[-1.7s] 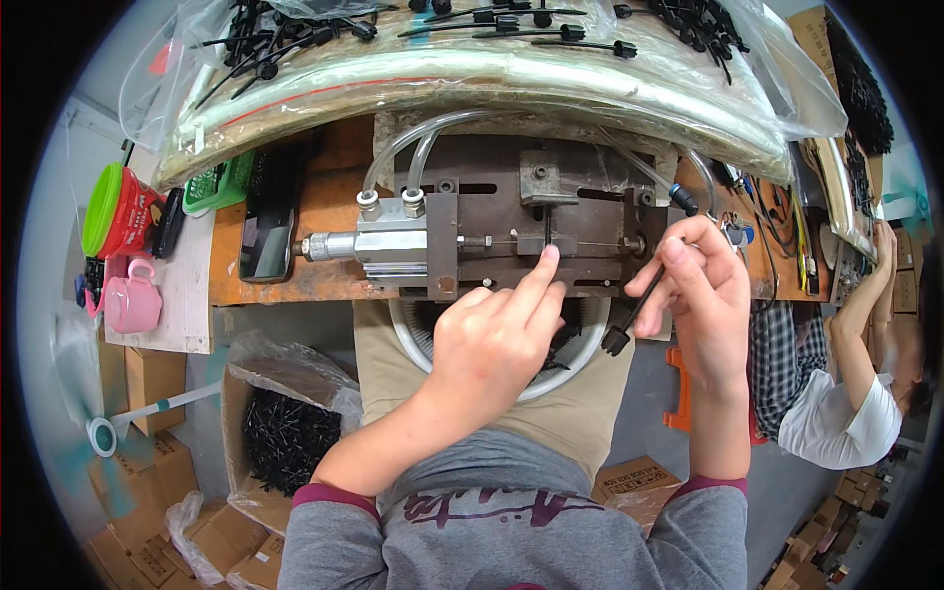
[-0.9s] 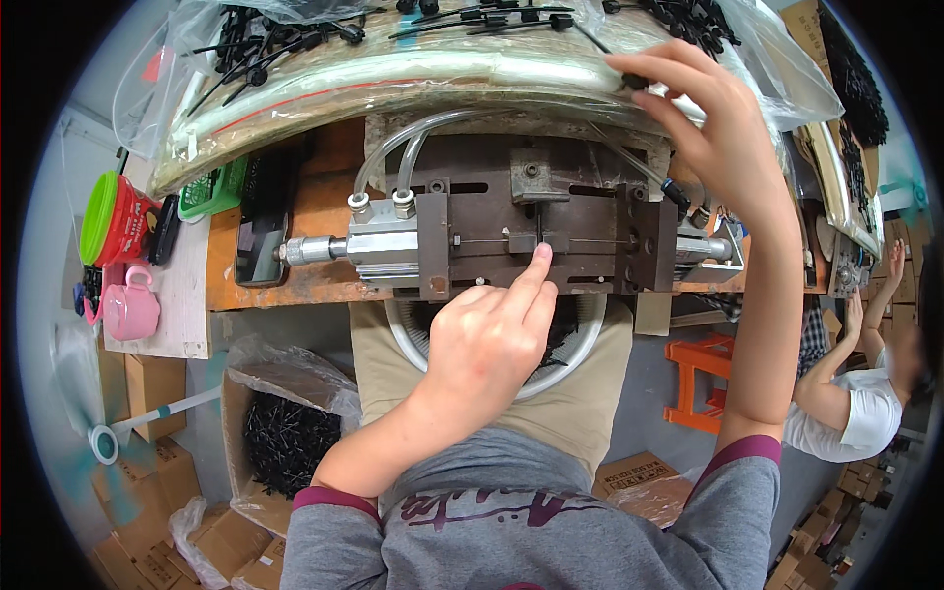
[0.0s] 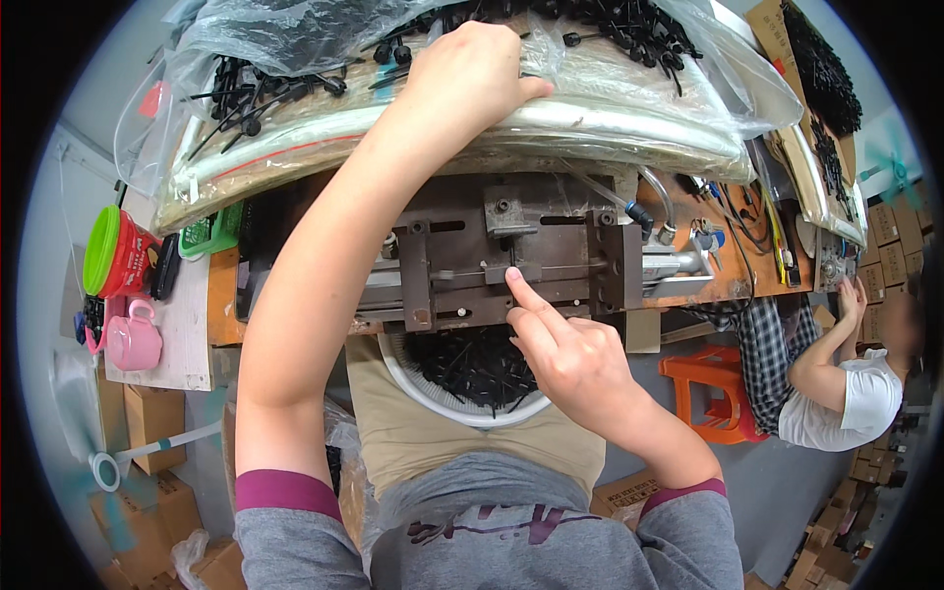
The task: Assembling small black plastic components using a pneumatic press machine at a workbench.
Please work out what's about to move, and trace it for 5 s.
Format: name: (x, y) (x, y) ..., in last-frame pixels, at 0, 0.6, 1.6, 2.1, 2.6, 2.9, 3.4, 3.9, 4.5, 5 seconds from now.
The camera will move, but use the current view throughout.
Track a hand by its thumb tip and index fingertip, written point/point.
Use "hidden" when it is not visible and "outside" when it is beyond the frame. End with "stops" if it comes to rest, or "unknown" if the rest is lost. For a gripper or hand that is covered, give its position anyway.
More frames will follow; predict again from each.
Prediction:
black plastic stem with cap: (468, 115) (454, 146) (516, 258) (510, 264) hidden hidden hidden hidden hidden hidden
black plastic stem with cap: hidden hidden (597, 61) (504, 285) (513, 271) (512, 262) hidden hidden hidden hidden
black plastic stem with cap: hidden hidden (662, 101) (638, 186) (605, 273) (613, 261) (537, 319) (514, 259) hidden hidden
black plastic stem with cap: hidden hidden (443, 66) (443, 66) (443, 66) (443, 66) (443, 66) (435, 67) (553, 251) (511, 257)
black plastic stem with cap: hidden hidden (343, 97) (343, 97) (343, 97) (343, 97) (343, 97) (343, 97) (343, 97) (396, 124)
left hand: (532, 90)/(495, 76) (453, 188)/(453, 146) (514, 347)/(520, 323) (534, 347)/(542, 300) (510, 356)/(523, 321) (511, 350)/(516, 321) (544, 347)/(539, 306) (523, 346)/(518, 324) (506, 314)/(494, 284) (399, 90)/(356, 86)
right hand: (528, 344)/(527, 327) (504, 63)/(447, 24) (624, 89)/(615, 60) (553, 345)/(556, 311) (593, 340)/(607, 301) (618, 334)/(629, 302) (571, 318)/(557, 225) (473, 83)/(463, 79) (561, 323)/(575, 291) (520, 343)/(524, 325)

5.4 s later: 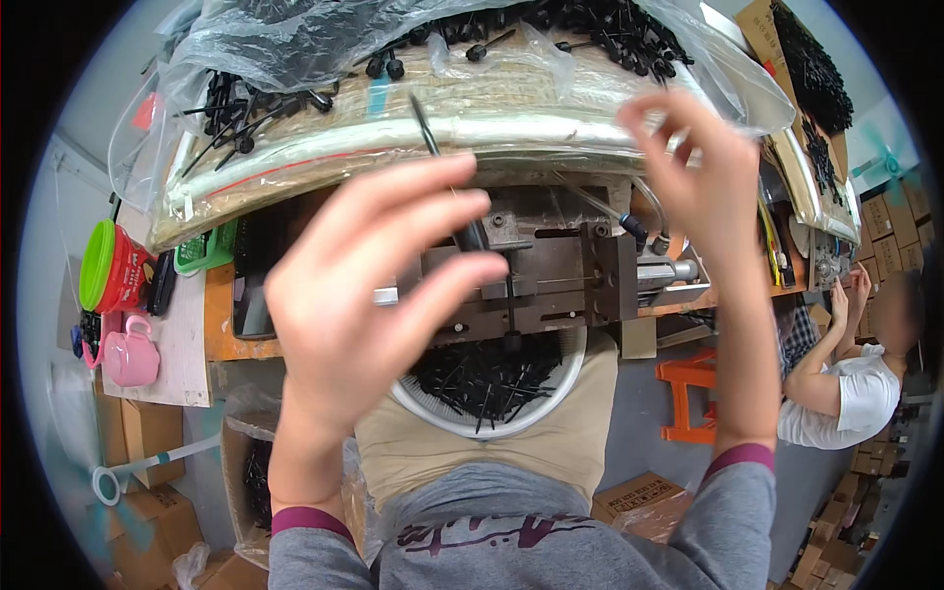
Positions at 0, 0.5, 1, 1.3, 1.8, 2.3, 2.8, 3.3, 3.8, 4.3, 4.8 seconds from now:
black plastic stem with cap: (447, 174) (488, 308) (513, 304) (502, 277) (508, 266) hidden hidden hidden hidden hidden hidden
bunch of black plastic stems: hidden (614, 50) (575, 59) (523, 72) (557, 82) stops
black plastic stem with cap: hidden hidden hidden hidden (570, 53) (573, 245) (511, 296) (509, 270) hidden hidden hidden
black plastic stem with cap: hidden hidden hidden hidden hidden hidden (544, 294) (615, 281) (556, 310) (508, 269) hidden
black plastic stem with cap: hidden hidden hidden hidden (508, 112) (508, 112) (508, 112) (508, 112) (508, 112) (530, 208) (553, 353)
left hand: (475, 268)/(474, 197) (490, 408)/(502, 373) (513, 404)/(521, 372) (518, 373)/(521, 344) (516, 352)/(516, 330) (534, 334)/(533, 294) (524, 388)/(525, 345) (521, 354)/(519, 330) (542, 219)/(533, 202) (511, 110)/(507, 103) (519, 442)/(539, 406)
right hand: (625, 125)/(636, 116) (638, 62)/(604, 20) (610, 72)/(555, 32) (550, 82)/(527, 53) (553, 63)/(555, 40) (540, 278)/(531, 279) (575, 315)/(587, 255) (621, 336)/(623, 290) (552, 369)/(561, 342) (520, 357)/(520, 339) (579, 309)/(538, 306)

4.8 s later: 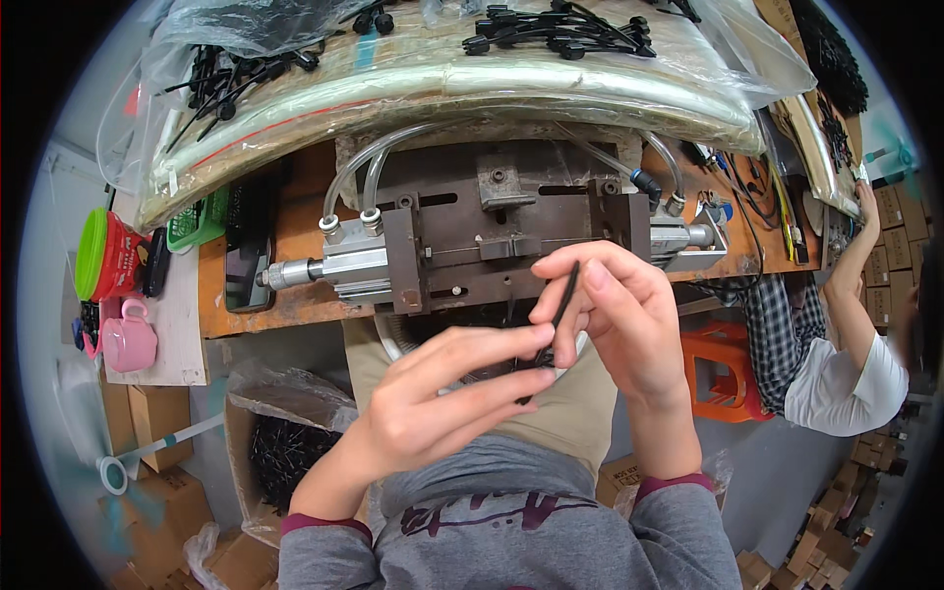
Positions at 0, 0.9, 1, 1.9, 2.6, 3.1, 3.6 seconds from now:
bunch of black plastic stems: (561, 31) (561, 31) (561, 31) (561, 31) (561, 31) (561, 31) outside
black plastic stem with cap: (559, 316) (554, 354) (555, 357) (544, 359) (536, 355) (498, 245) (509, 224)
left hand: (522, 414)/(544, 376) (523, 439)/(531, 410) (523, 440)/(532, 411) (519, 437)/(525, 405) (516, 428)/(520, 399) (513, 344)/(511, 318) (521, 320)/(519, 299)
right hand: (587, 269)/(543, 266) (588, 278)/(567, 304) (591, 285)/(569, 315) (566, 308)/(551, 312) (541, 328)/(544, 301) (569, 49)/(577, 16) (518, 32)/(531, 0)

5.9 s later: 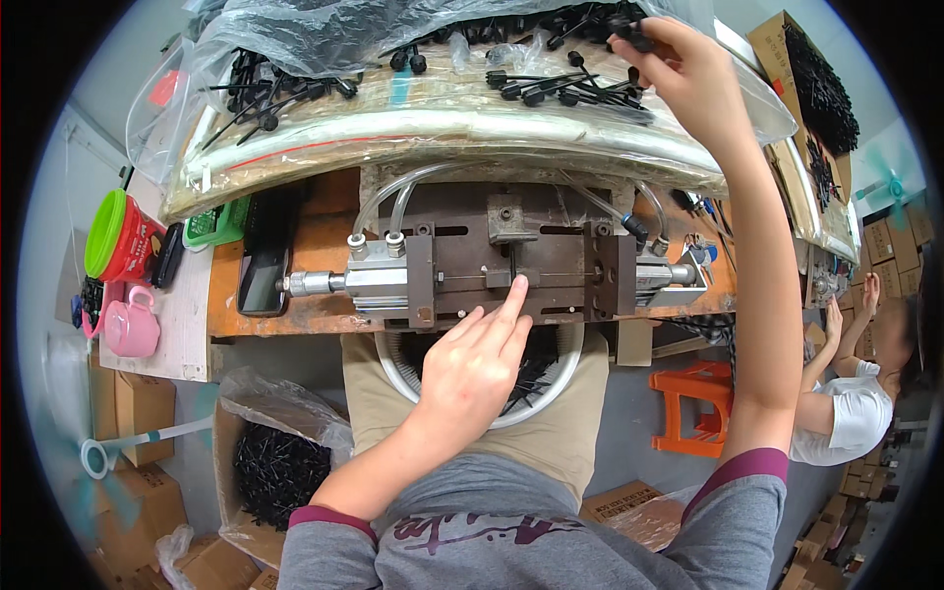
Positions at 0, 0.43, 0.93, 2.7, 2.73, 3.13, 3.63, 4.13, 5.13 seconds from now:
black plastic stem with cap: (513, 261) (510, 263) (512, 284) hidden hidden hidden hidden hidden hidden
black plastic stem with cap: (627, 31) (651, 170) (575, 311) (516, 299) (514, 279) (511, 266) hidden hidden hidden
black plastic stem with cap: hidden (703, 162) (608, 281) (598, 328) (603, 327) (596, 301) (510, 265) (511, 293) hidden
black plastic stem with cap: hidden hidden hidden hidden hidden hidden hidden (533, 79) (512, 263)
left hand: (516, 345)/(521, 323) (508, 346)/(515, 325) (541, 364)/(553, 322) (518, 362)/(524, 334) (508, 354)/(514, 329) (509, 348)/(513, 323) (504, 82)/(504, 65) (508, 111)/(510, 83) (516, 350)/(499, 338)
right hand: (628, 52)/(624, 41) (669, 142)/(654, 135) (589, 271)/(570, 280) (564, 328)/(584, 292) (564, 327)/(590, 287) (564, 354)/(587, 322) (514, 350)/(521, 333) (525, 320)/(542, 287) (578, 115)/(554, 79)

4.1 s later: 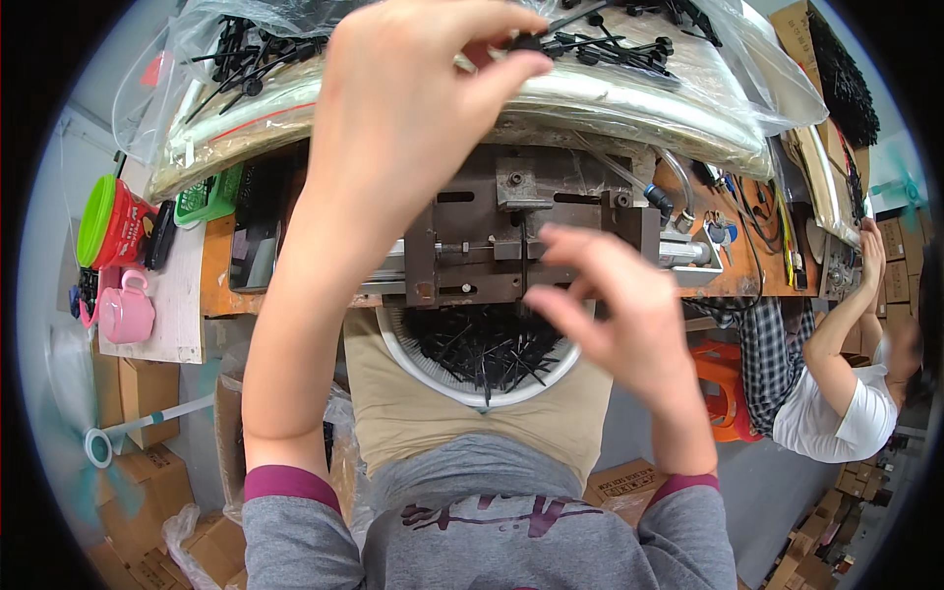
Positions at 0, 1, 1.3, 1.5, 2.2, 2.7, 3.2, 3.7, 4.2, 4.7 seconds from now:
black plastic stem with cap: (553, 28) (525, 233) (523, 238) hidden hidden hidden hidden hidden hidden hidden
black plastic stem with cap: hidden (612, 46) (589, 289) (559, 339) (524, 230) hidden hidden hidden hidden hidden
black plastic stem with cap: hidden hidden (602, 172) (593, 232) (639, 272) (521, 236) (525, 266) hidden hidden hidden
black plastic stem with cap: hidden hidden hidden hidden hidden hidden (550, 34) (541, 221) (525, 231) (525, 238)
small bunch of black plastic stems: hidden hidden (629, 58) (629, 58) (629, 58) (629, 58) (629, 58) (617, 48) (545, 32) (622, 142)
left hand: (524, 61)/(526, 32) (526, 327)/(508, 314) (544, 333)/(533, 294) (548, 365)/(557, 321) (517, 322)/(526, 298) (585, 37)/(596, 8) (566, 58)/(560, 31) (527, 332)/(534, 298) (523, 320)/(525, 297) (540, 332)/(543, 278)
right hand: (538, 297)/(558, 260) (602, 73)/(576, 32) (587, 252)/(578, 203) (569, 300)/(558, 253) (598, 317)/(627, 288) (538, 327)/(534, 310) (555, 292)/(562, 258) (638, 46)/(626, 25) (559, 48)/(572, 38) (598, 163)/(611, 138)

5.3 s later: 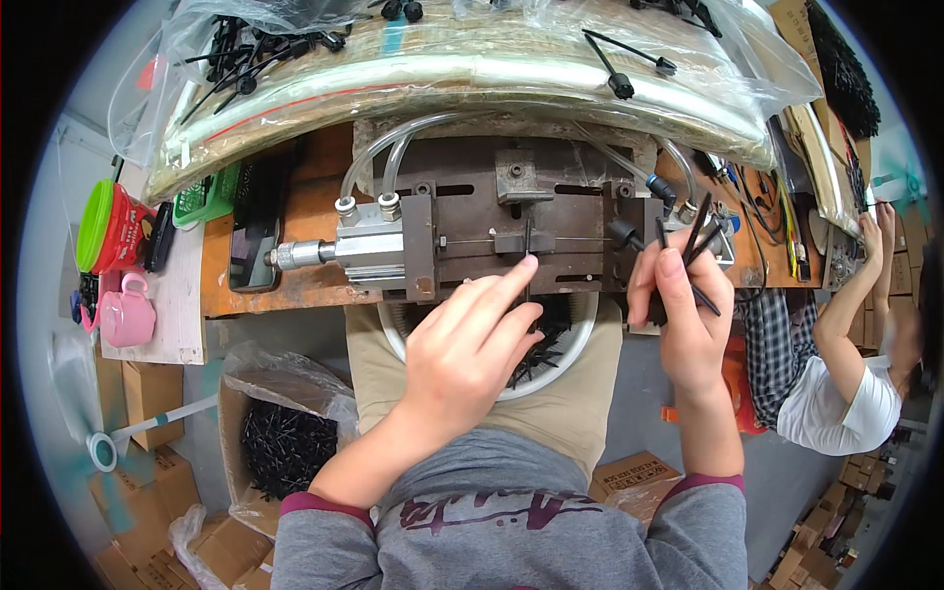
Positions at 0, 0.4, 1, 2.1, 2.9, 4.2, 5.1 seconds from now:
small bunch of black plastic stems: (671, 263) (652, 295) (663, 298) (600, 348) (623, 347) (546, 292) hidden
black plastic stem with cap: (611, 68) (611, 68) (611, 68) (611, 68) (611, 68) (611, 68) (565, 291)
left hand: (529, 337)/(531, 308) (527, 321)/(524, 294) (527, 359)/(525, 333) (529, 358)/(542, 333) (566, 384)/(574, 352) (537, 360)/(548, 322) (624, 124)/(631, 99)
right hand: (655, 255)/(639, 275) (662, 274)/(632, 309) (673, 266)/(641, 288) (626, 283)/(596, 336) (633, 290)/(598, 323) (603, 218)/(614, 203) (561, 328)/(565, 298)

